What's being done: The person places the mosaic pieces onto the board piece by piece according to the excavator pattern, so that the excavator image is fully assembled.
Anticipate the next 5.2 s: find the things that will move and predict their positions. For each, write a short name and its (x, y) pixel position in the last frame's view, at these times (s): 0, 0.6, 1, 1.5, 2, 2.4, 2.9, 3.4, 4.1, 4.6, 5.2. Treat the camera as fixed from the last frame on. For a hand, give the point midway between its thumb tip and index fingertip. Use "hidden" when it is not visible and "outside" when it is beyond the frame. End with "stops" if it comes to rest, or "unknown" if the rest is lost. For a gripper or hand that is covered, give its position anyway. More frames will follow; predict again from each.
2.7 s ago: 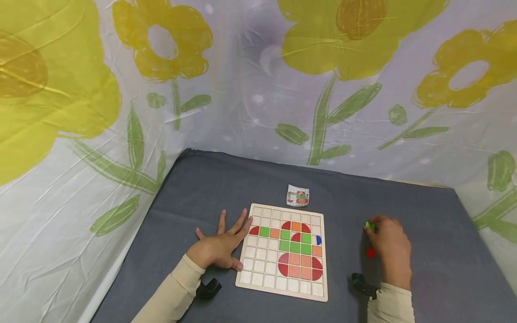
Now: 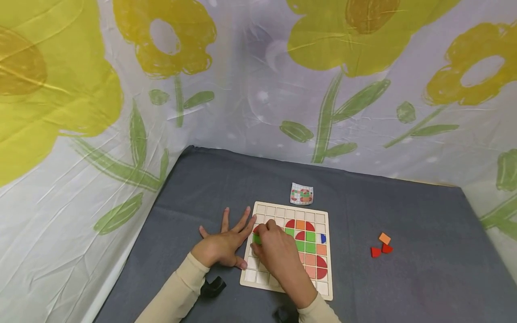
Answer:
orange square tile: (385, 239) (385, 239) (385, 239) (385, 239) (385, 239) (385, 239) (385, 239) (384, 238) (353, 225) (311, 225) (280, 235)
right hand: (250, 237) (250, 237) (250, 238) (250, 237) (285, 220) (332, 217) (370, 228) (373, 236) (347, 225) (303, 223) (272, 233)

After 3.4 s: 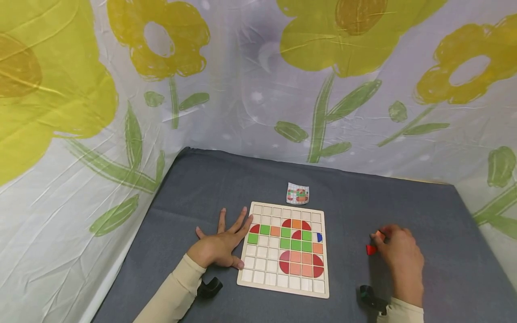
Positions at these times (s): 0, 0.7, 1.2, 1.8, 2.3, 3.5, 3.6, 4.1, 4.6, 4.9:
orange square tile: (379, 236) (348, 224) (306, 224) (276, 234) (256, 247) (250, 250) stops
right hand: (368, 234) (343, 223) (298, 222) (268, 232) (248, 245) (246, 249) (246, 248) (248, 246) (259, 238) (296, 227)

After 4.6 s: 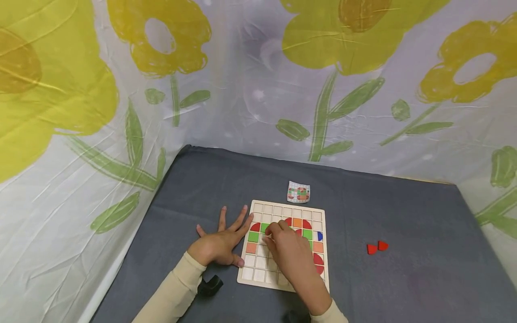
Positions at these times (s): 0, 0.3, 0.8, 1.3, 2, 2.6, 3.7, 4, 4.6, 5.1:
red quarter-circle tile: (372, 249) (372, 249) (372, 249) (372, 249) (366, 252) (343, 242) (253, 260) stops
right hand: (260, 237) (296, 226) (344, 229) (361, 243) (358, 250) (335, 245) (250, 260) stops

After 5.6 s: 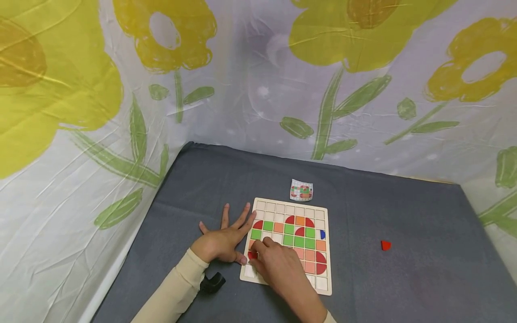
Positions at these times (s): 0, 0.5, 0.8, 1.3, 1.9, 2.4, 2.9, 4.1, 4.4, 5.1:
red quarter-circle tile: (386, 244) (386, 244) (386, 244) (386, 244) (386, 244) (386, 244) (386, 244) (367, 236) (337, 231) (274, 250)
right hand: (247, 254) (243, 256) (243, 255) (245, 254) (283, 234) (330, 225) (369, 236) (357, 234) (327, 229) (266, 250)

